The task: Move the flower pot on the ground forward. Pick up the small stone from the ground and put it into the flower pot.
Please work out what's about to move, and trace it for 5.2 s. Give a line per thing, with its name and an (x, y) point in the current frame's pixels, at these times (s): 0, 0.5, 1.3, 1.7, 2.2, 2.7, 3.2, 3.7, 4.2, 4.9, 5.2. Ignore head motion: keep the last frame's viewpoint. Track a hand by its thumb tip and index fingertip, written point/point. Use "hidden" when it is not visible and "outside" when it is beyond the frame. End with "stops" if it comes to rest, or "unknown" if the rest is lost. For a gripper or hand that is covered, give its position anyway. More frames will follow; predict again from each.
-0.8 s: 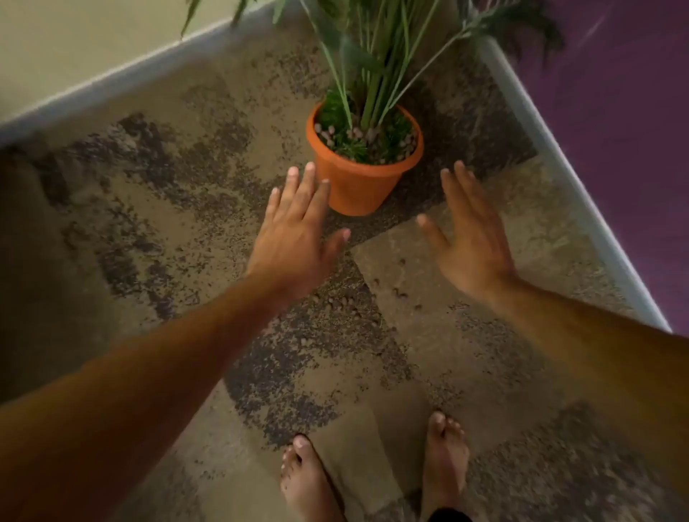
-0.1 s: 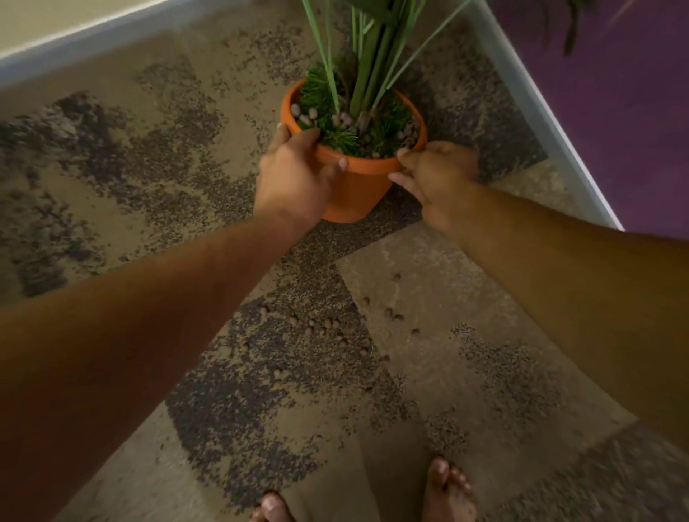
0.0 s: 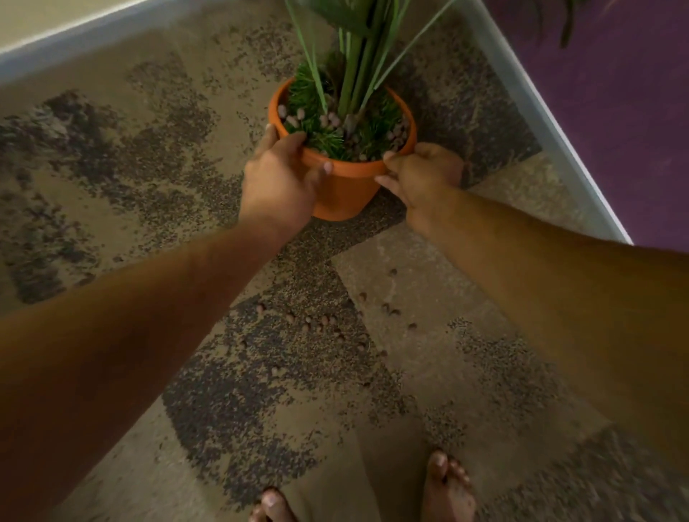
orange flower pot with plant: (342, 143) (328, 174) (333, 193) stops
left hand: (328, 163)/(301, 132) (304, 221)/(280, 189) (273, 329)/(273, 299) (269, 325)/(273, 314) (319, 333)/(312, 311) (306, 321)/(312, 310) (333, 244)/(326, 222) (302, 217)/(295, 194) (272, 353)/(266, 324) (266, 356)/(265, 342) (271, 363)/(275, 350)
right hand: (385, 158)/(400, 149) (364, 211)/(389, 192) (353, 326)/(354, 293) (332, 342)/(324, 326) (340, 350)/(334, 340) (354, 326)/(352, 320) (369, 220)/(370, 211) (389, 206)/(384, 188) (389, 332)/(394, 290) (392, 334)/(385, 322) (369, 344)/(364, 329)

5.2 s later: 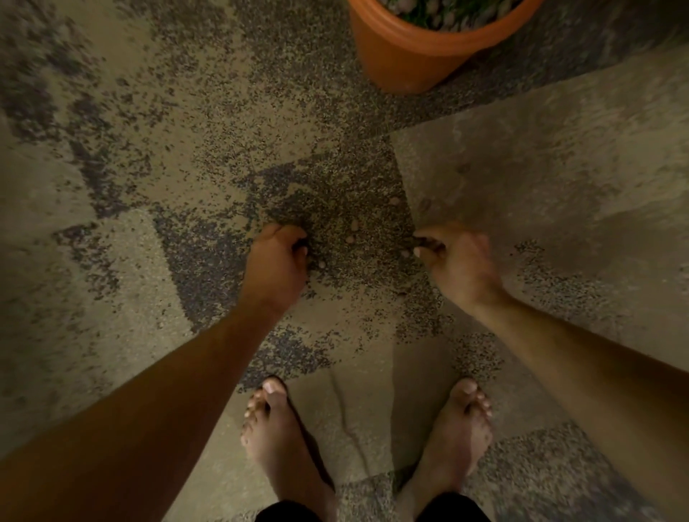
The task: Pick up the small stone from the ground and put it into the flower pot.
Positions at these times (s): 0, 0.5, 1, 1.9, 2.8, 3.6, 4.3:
small brown stone: (424, 202) (424, 202) (424, 202) (424, 202) (420, 217) hidden hidden
left hand: (297, 246)/(303, 234) (333, 275)/(346, 265) (381, 184)/(379, 171) (386, 157)/(382, 132) (352, 244)/(354, 225) (403, 217)/(410, 208) (378, 254)/(376, 240)
right hand: (418, 247)/(415, 229) (407, 257)/(394, 250) (464, 166)/(476, 151) (486, 158)/(483, 146) (429, 212)/(416, 206) (434, 273)/(419, 261) (406, 306)/(387, 296)

